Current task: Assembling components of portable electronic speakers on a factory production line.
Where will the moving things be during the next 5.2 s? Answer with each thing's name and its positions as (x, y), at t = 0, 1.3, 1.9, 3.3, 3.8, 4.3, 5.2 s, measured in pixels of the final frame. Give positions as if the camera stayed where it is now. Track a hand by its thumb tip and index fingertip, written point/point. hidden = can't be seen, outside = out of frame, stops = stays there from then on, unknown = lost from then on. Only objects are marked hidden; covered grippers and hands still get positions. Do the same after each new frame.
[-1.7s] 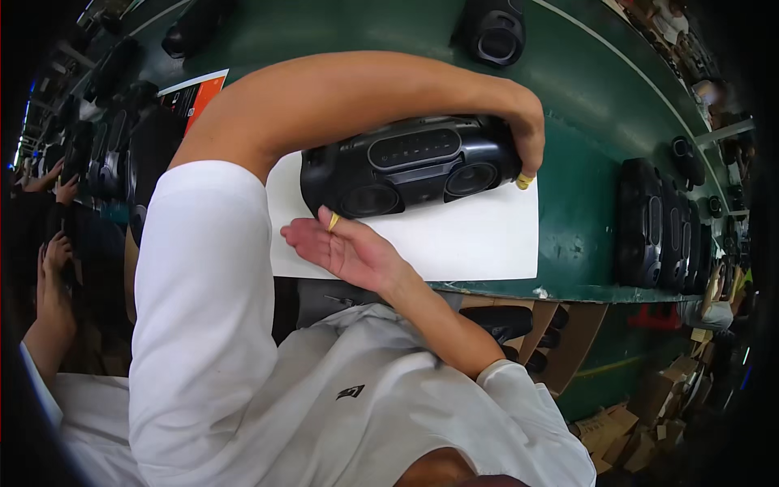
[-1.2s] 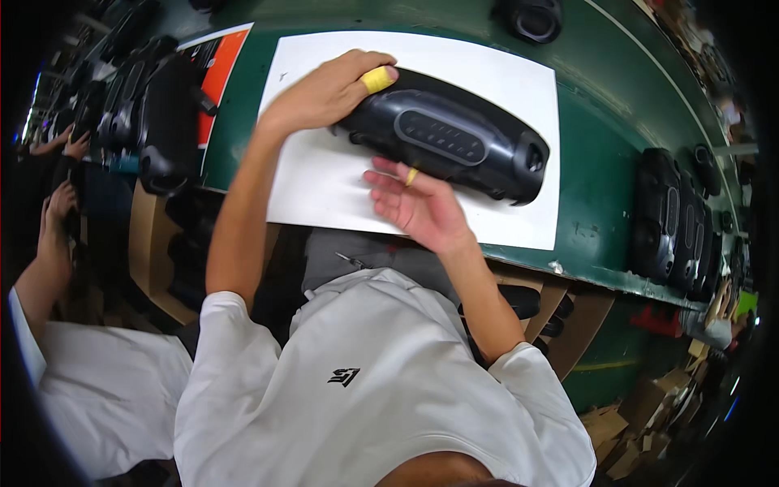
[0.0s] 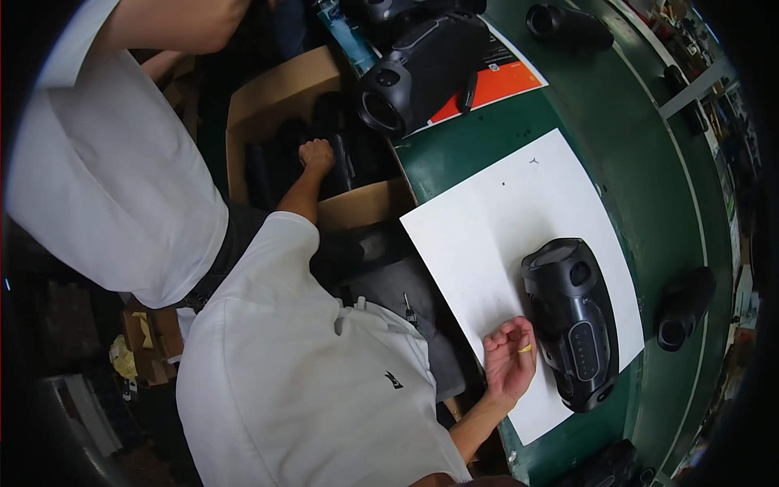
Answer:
black mesh speaker cover: hidden hidden (330, 151) (310, 124) (488, 369) (494, 380) (523, 387)
left hand: (324, 150)/(320, 151) (351, 153)/(352, 157) (329, 135)/(331, 135) (290, 142)/(274, 126) (454, 385)/(511, 376) (462, 376)/(506, 364) (482, 374)/(544, 348)
right hand: (530, 335)/(518, 318) (527, 335)/(515, 320) (530, 335)/(515, 318) (488, 341)/(498, 317) (454, 387)/(499, 383) (466, 404)/(510, 408) (498, 413)/(563, 396)

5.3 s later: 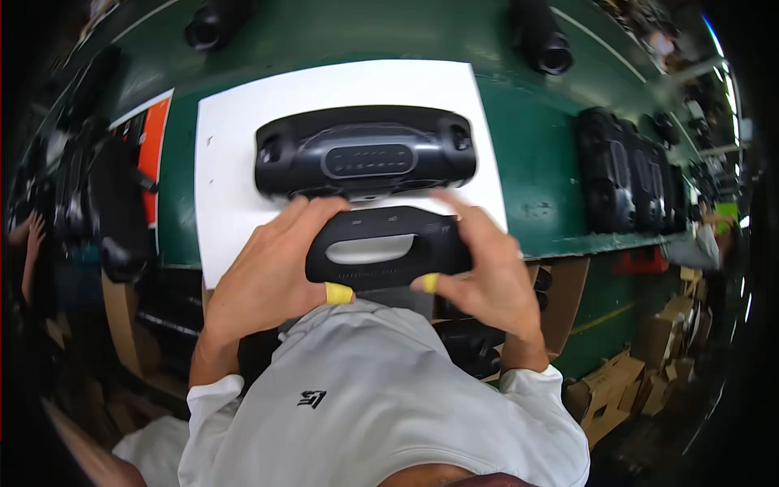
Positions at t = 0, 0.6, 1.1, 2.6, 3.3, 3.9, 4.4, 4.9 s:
black portable speaker body: (365, 152) (365, 152) (365, 152) (358, 159) (349, 156) (365, 155) (370, 158) (359, 158)
black mesh speaker cover: (385, 250) (361, 175) (360, 158) (357, 156) (345, 149) (364, 152) (369, 154) (357, 156)
left hand: (342, 290)/(341, 209) (307, 207)/(304, 148) (311, 205)/(302, 145) (325, 154)/(334, 120) (301, 194)/(301, 140) (326, 123)/(327, 109) (335, 125)/(328, 121) (342, 129)/(331, 128)
right hand: (418, 279)/(438, 192) (416, 205)/(445, 132) (416, 204)/(434, 137) (408, 148)/(414, 109) (420, 184)/(381, 129) (415, 185)/(382, 116) (426, 158)/(414, 108) (409, 177)/(382, 116)

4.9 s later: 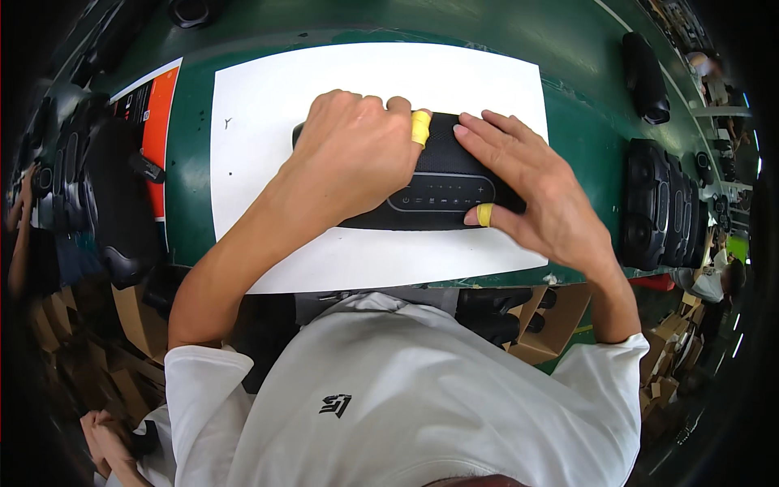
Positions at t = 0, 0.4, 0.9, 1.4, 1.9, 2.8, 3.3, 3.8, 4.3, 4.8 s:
black portable speaker body: (420, 172) (405, 156) (445, 94) (443, 137) (427, 148) (433, 141) (439, 143) (419, 137) (429, 140) (430, 138)
black mesh speaker cover: (420, 172) (406, 154) (445, 94) (441, 136) (426, 146) (432, 140) (437, 142) (419, 137) (428, 139) (429, 138)
left hand: (402, 131)/(386, 126) (366, 74)/(362, 58) (437, 81)/(393, 86) (427, 176)/(453, 66) (385, 171)/(424, 75) (395, 84)/(382, 77) (398, 90)/(387, 79) (356, 137)/(348, 73) (400, 160)/(407, 70) (396, 161)/(407, 71)
right hand: (478, 209)/(461, 131) (466, 188)/(469, 92) (483, 78)/(471, 85) (445, 187)/(412, 180) (472, 192)/(506, 103) (424, 107)/(445, 97) (521, 96)/(511, 108) (529, 96)/(518, 100) (451, 168)/(477, 83) (447, 145)/(473, 80)

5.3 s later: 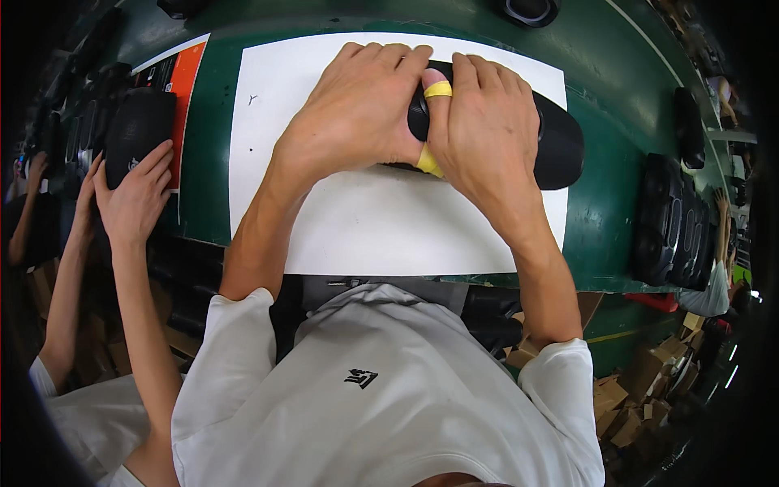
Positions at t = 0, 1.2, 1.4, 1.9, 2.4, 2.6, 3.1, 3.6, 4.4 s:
black portable speaker body: (456, 122) (469, 100) (467, 107) (473, 107) (472, 104) (477, 106) (584, 36) (637, 69) (587, 27)
black mesh speaker cover: (456, 122) (467, 99) (465, 106) (472, 107) (471, 104) (476, 106) (580, 35) (636, 69) (586, 22)
left hand: (425, 150)/(426, 58) (362, 11)/(379, 86) (374, 18)/(374, 95) (442, 79)/(404, 40) (475, 85)/(462, 38) (464, 80)/(445, 31) outside (665, 39)/(648, 21) outside
right hand: (433, 78)/(465, 68) (594, 71)/(587, 83) (572, 89)/(575, 91) (557, 102)/(571, 91) (523, 111)/(531, 73) (531, 114)/(556, 69) (644, 126)/(630, 118) (641, 93)/(644, 111) (600, 46)/(614, 71)

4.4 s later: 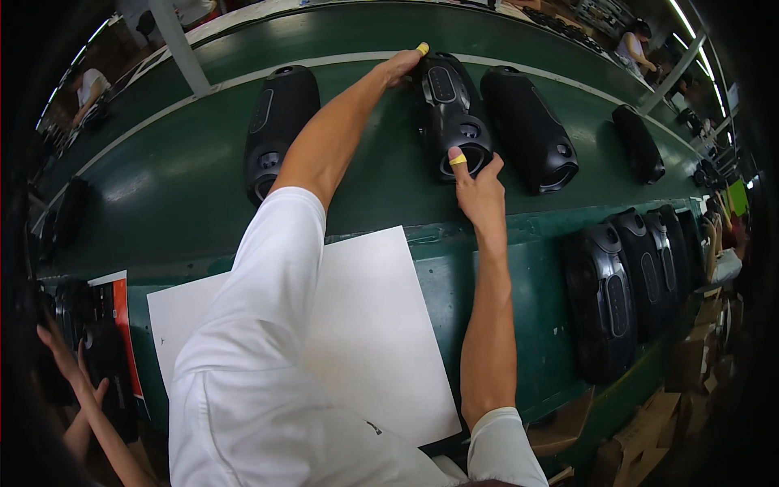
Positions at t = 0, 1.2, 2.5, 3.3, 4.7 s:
black portable speaker body: (453, 118) (297, 177) stops
black mesh speaker cover: (450, 112) (297, 163) stops
black portable speaker body: (602, 302) (277, 330) (309, 306) (288, 312) (238, 395)
black mesh speaker cover: hidden hidden hidden (162, 456) (292, 469)
left hand: (429, 43)/(430, 62) (186, 366)/(195, 360) (188, 421)/(192, 420) (168, 455)/(162, 458) outside/(255, 439)
right hand: (450, 150)/(491, 159) (368, 331)/(354, 279) (406, 316)/(389, 274) (390, 303)/(380, 274) outside/(307, 442)

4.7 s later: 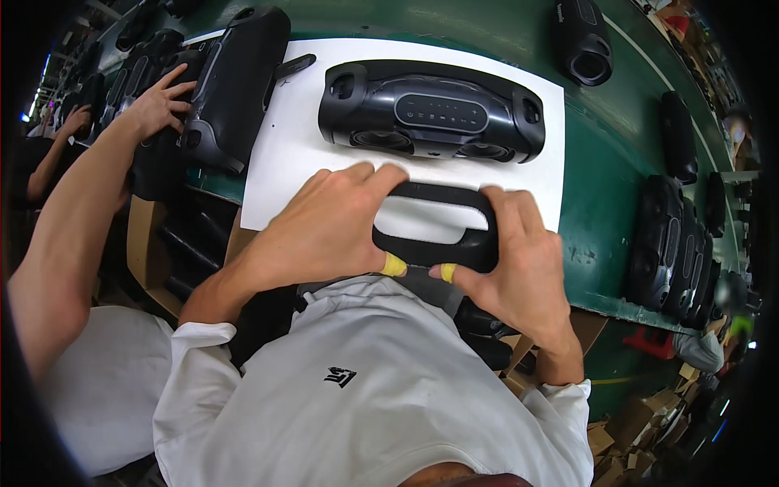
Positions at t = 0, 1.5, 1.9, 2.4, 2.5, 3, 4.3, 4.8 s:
black portable speaker body: (432, 112) (433, 101) (434, 109) (437, 114) (439, 116) (428, 105) (424, 102) (446, 68)
black mesh speaker cover: (426, 229) (436, 111) (435, 117) (437, 122) (439, 121) (430, 112) (424, 106) (445, 70)
left hand: (386, 268)/(392, 184) (389, 159)/(402, 88) (465, 79)/(456, 75) (462, 85)/(454, 79) (457, 75)/(451, 73) (388, 119)/(415, 67) (354, 133)/(349, 48) (424, 32)/(405, 56)
right hand: (447, 271)/(487, 183) (493, 173)/(501, 104) (494, 163)/(498, 100) (492, 131)/(510, 87) (496, 126)/(512, 86) (500, 129)/(510, 81) (472, 145)/(457, 55) (462, 55)/(460, 99)

